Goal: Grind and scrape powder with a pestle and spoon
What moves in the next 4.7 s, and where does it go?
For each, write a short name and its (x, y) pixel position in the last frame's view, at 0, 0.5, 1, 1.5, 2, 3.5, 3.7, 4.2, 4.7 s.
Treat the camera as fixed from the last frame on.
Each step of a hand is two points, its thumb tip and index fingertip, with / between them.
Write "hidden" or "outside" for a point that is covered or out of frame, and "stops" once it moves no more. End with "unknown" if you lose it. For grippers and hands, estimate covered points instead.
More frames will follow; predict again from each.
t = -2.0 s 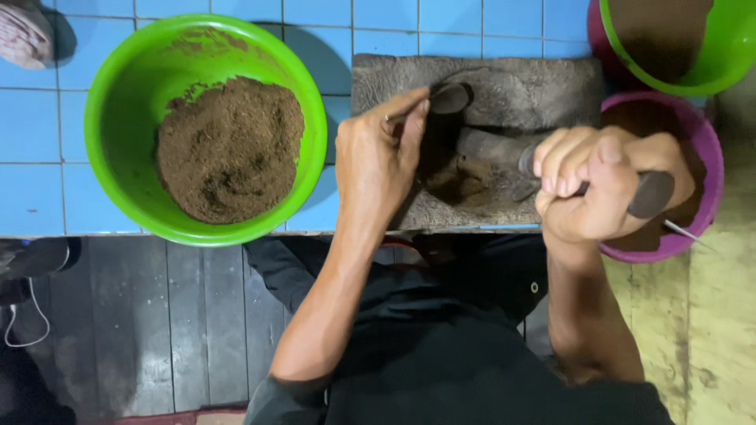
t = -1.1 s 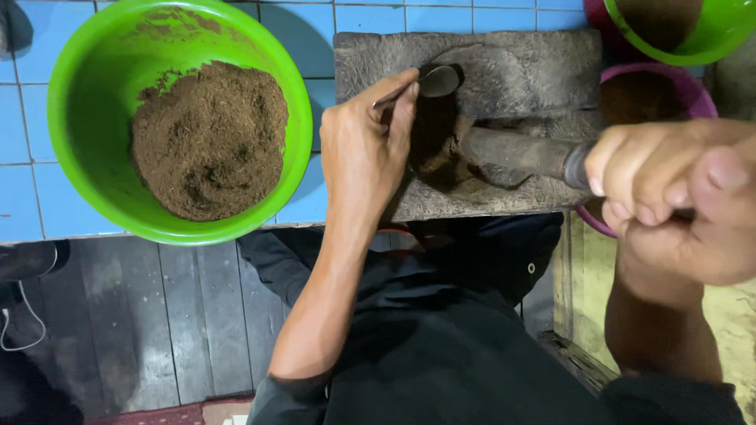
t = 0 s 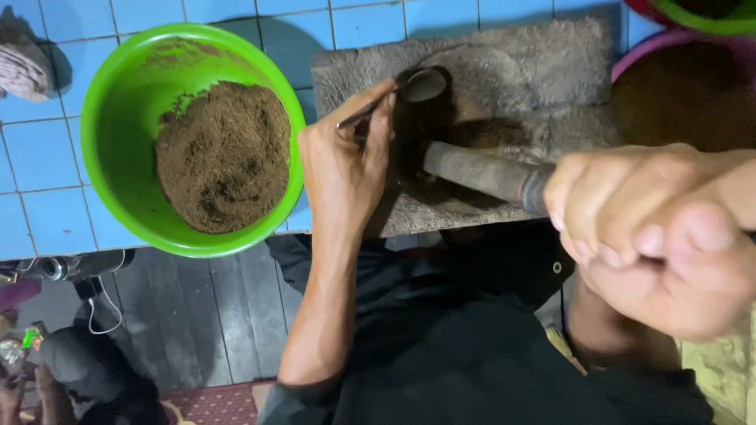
long dark pestle: (534, 189) (546, 185) (638, 244) (634, 242) (622, 238) (632, 244) stops
small metal spoon: (390, 97) (394, 100) (496, 104) (464, 130) (474, 135) (453, 107) (428, 144) (445, 116) (450, 152)
left hand: (386, 102)/(394, 85) (390, 105)/(395, 89) (466, 108)/(462, 125) (438, 125)/(448, 134) (454, 138)/(451, 158) (452, 87)/(469, 74) (432, 118)/(441, 115) (429, 105)/(455, 104) (446, 155)/(451, 147)
right hand: (669, 213)/(626, 266) (614, 179)/(730, 165) outside/(742, 353) outside/(735, 365) (708, 313)/(731, 353) outside/(728, 365) outside/(717, 361) outside/(728, 365) outside/(724, 364)

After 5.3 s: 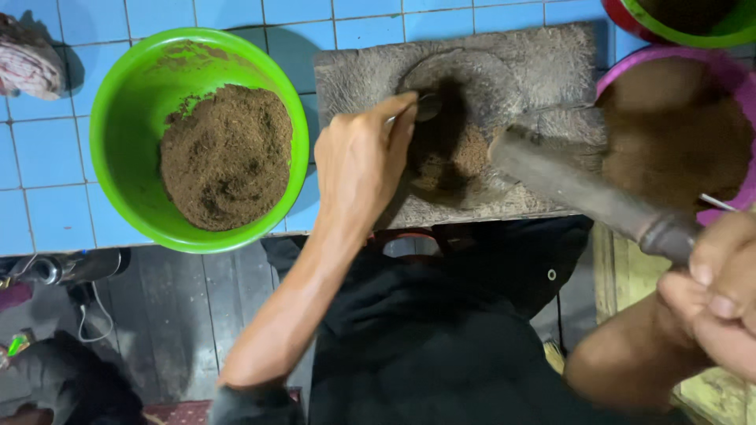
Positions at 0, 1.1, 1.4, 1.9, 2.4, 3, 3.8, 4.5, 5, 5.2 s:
long dark pestle: (632, 218) (494, 101) (524, 114) (507, 126) (479, 112) (497, 148) (526, 160) (502, 129) (495, 126) (510, 114)
small metal spoon: (409, 112) (380, 89) (383, 103) (380, 92) (369, 87) (376, 86) (382, 97) (383, 97) (377, 91) (384, 90)
left hand: (409, 115)/(413, 100) (373, 92)/(381, 81) (375, 98)/(383, 87) (374, 98)/(384, 87) (362, 95)/(374, 81) (368, 94)/(379, 86) (374, 96)/(383, 86) stops
right hand: (727, 268)/(722, 310) (535, 28)/(545, 51) (639, 18)/(609, 83) (616, 68)/(573, 104) (525, 47)/(523, 111) (621, 118)/(564, 180) (589, 140)/(582, 193) (571, 89)/(550, 145) (560, 87)/(558, 121) (607, 61)/(586, 105)

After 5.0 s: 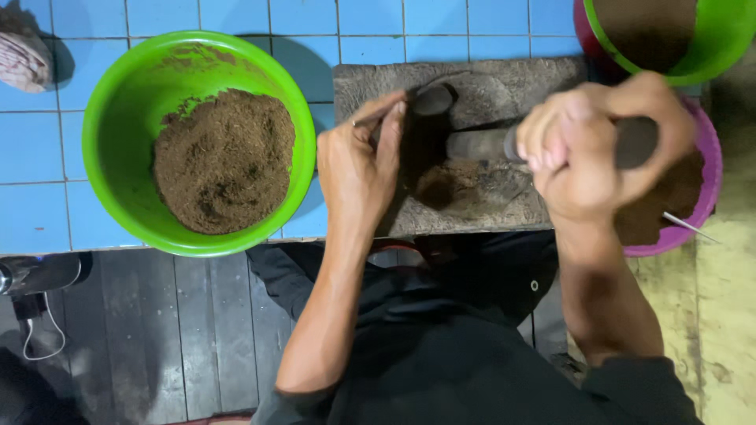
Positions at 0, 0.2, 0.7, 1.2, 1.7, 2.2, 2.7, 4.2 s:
long dark pestle: (522, 144) (534, 135) (510, 171) (551, 179) (542, 167) (569, 160) (566, 179) (515, 161)
small metal spoon: (402, 109) (408, 108) (405, 103) (409, 109) (419, 107) (414, 103) (415, 107) (409, 112)
left hand: (400, 114)/(408, 107) (402, 111)/(407, 103) (402, 106)/(407, 98) (406, 107)/(412, 100) (415, 104)/(418, 97) (412, 101)/(415, 95) (411, 104)/(415, 99) (406, 105)/(412, 101)
right hand: (583, 114)/(579, 142) (621, 95)/(602, 130) (573, 157)/(563, 206) (638, 139)/(612, 210) (605, 156)/(589, 204) (636, 150)/(625, 205) (610, 203)/(633, 195) (520, 105)/(548, 140)

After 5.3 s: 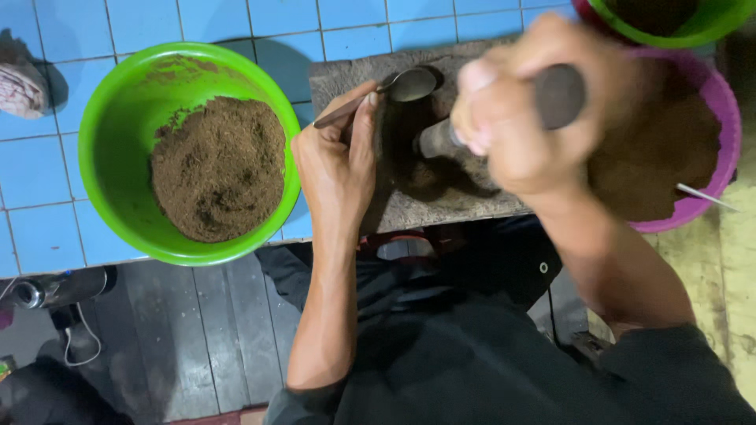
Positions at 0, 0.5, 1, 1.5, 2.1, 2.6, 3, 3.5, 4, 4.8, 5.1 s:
long dark pestle: (472, 128) (491, 127) (497, 142) (534, 109) (614, 199) (595, 213) (586, 215) (590, 220) (587, 217) (486, 156) (467, 155)
small metal spoon: (376, 97) (376, 93) (380, 103) (375, 100) (418, 131) (415, 143) (452, 140) (431, 124) (398, 141) (370, 131) (364, 133)
left hand: (370, 99)/(377, 89) (372, 98)/(380, 90) (372, 99)/(380, 90) (369, 98)/(375, 87) (414, 134)/(420, 126) (423, 147)/(423, 152) (430, 135)/(424, 160) (427, 126)/(428, 133) (392, 145)/(397, 126) (364, 139)/(374, 117) (363, 137)/(374, 116)
right hand: (482, 64)/(510, 105) (504, 67)/(529, 114) (481, 75)/(509, 150) (631, 59)/(570, 124) (631, 249)/(722, 277) (694, 306)/(706, 299) (728, 347)/(710, 301) (729, 310)/(695, 317) (663, 272)/(668, 288) (546, 116)/(537, 153) (521, 91)/(526, 124)

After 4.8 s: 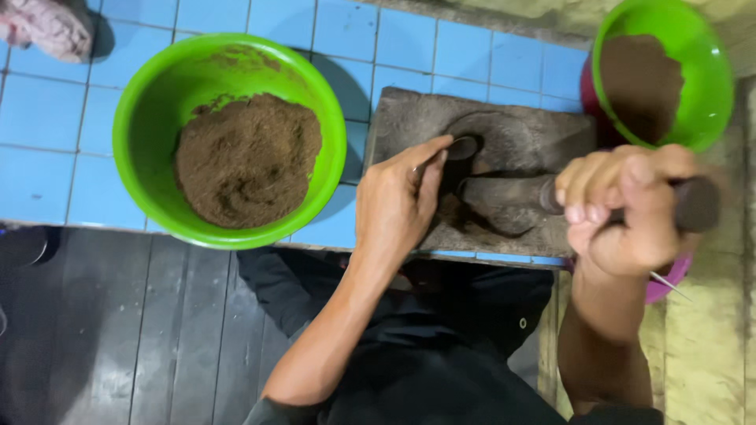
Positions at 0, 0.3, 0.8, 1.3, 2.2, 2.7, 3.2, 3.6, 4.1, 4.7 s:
long dark pestle: (555, 195) (539, 191) (539, 180) (545, 181) (599, 237) (602, 269) (607, 270) (596, 268) stops
small metal spoon: (442, 156) (435, 156) (438, 157) (436, 150) (442, 155) (488, 186) (488, 162) (484, 175) (480, 159) (484, 169)
left hand: (436, 161)/(447, 145) (435, 159)/(446, 144) (436, 160)/(447, 146) (436, 155)/(445, 141) (441, 157)/(450, 145) (485, 186)/(480, 194) (482, 157)/(468, 167) (477, 174)/(467, 185) (491, 158)/(490, 154) (475, 161)/(481, 165)
right hand: (616, 172)/(603, 199) (602, 149)/(597, 176) (583, 136)/(596, 156) (613, 148)/(602, 188) (596, 269)/(662, 297) (733, 378)/(690, 366) (663, 330)/(666, 371) (650, 319)/(681, 362) (696, 375)/(684, 368) (674, 350)/(684, 372)

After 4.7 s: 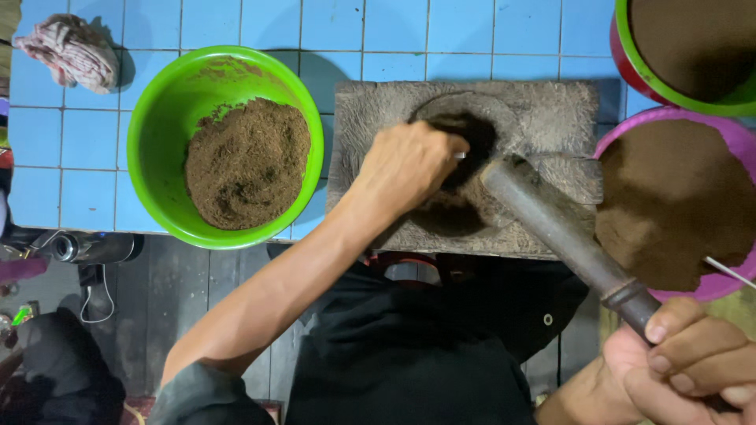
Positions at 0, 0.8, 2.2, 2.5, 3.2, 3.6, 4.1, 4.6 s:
long dark pestle: (594, 266) (595, 266) (552, 229) (499, 205) (475, 179) (488, 179) (614, 243) (620, 286)
small metal spoon: (458, 155) (457, 174) (399, 143) (390, 145) (383, 137) (384, 139) (395, 146) (470, 154)
left hand: (445, 146)/(457, 150) (442, 173)/(444, 189) (394, 150)/(403, 132) (387, 148)/(398, 130) (382, 140)/(392, 123) (379, 139)/(390, 121) (389, 147)/(401, 126) (459, 151)/(445, 175)
right hand: (685, 369)/(701, 396) (696, 397)/(701, 392) (594, 245)/(653, 279) (575, 193)/(569, 218) (539, 127)/(543, 164) (578, 142)/(548, 196) (660, 268)/(690, 337) (726, 376)/(738, 414)

